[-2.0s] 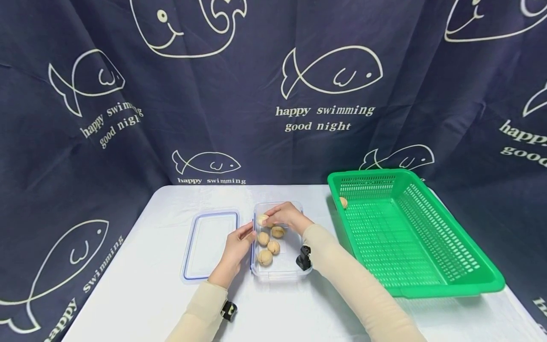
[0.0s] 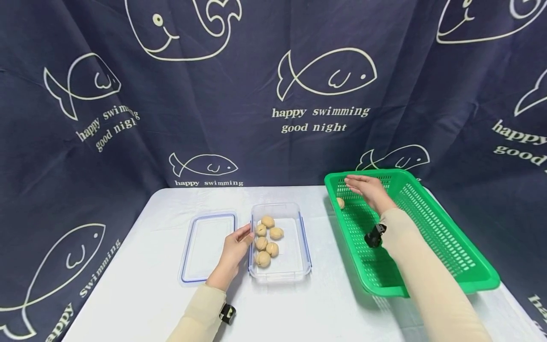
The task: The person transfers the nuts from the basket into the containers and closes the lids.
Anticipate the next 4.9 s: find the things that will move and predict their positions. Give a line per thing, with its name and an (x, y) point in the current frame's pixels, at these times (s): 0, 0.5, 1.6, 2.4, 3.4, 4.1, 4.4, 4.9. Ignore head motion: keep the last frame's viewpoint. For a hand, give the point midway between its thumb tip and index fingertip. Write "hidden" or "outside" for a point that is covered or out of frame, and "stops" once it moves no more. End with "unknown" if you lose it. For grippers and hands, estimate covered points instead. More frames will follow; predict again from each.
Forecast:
walnut: (340, 202) (340, 202) (342, 203) (344, 191) (323, 181) (291, 205) (284, 218) (275, 241)
right hand: (352, 177) (348, 193) (348, 205) (351, 190) (332, 181) (300, 206) (290, 219) (281, 241)

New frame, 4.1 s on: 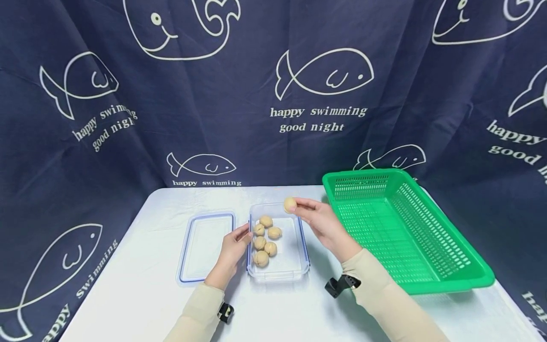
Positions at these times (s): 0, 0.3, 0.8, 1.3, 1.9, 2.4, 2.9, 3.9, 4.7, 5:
walnut: (290, 204) (283, 217) (274, 240) (273, 249) (275, 254) (296, 263) stops
clear plastic lid with blue rim: (207, 248) (207, 248) (207, 248) (207, 248) (207, 248) (207, 248) (207, 248) (209, 247) (209, 244) (210, 237)
left hand: (256, 230) (256, 231) (255, 230) (256, 230) (256, 230) (254, 229) (234, 219) (194, 238) (195, 240) (193, 233)
right hand: (298, 205) (288, 218) (280, 241) (278, 251) (278, 256) (278, 246) (255, 236) (227, 247) (228, 245) (231, 237)

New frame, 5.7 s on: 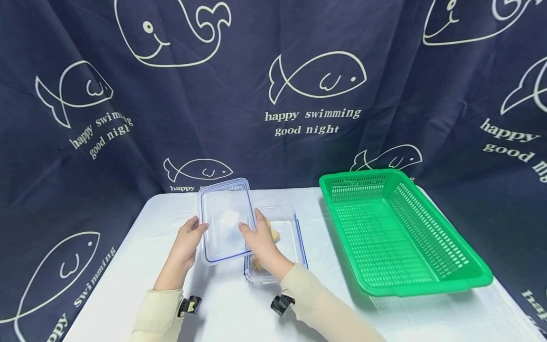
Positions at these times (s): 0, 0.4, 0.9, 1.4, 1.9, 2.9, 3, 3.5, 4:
clear plastic lid with blue rim: (227, 220) (247, 213) (258, 205) (265, 197) (266, 207) (273, 237) (273, 238) (274, 239) hidden
left hand: (204, 222) (221, 215) (234, 206) (236, 196) (238, 199) (252, 229) stops
right hand: (254, 216) (278, 209) (293, 201) (301, 195) (305, 197) (301, 224) stops

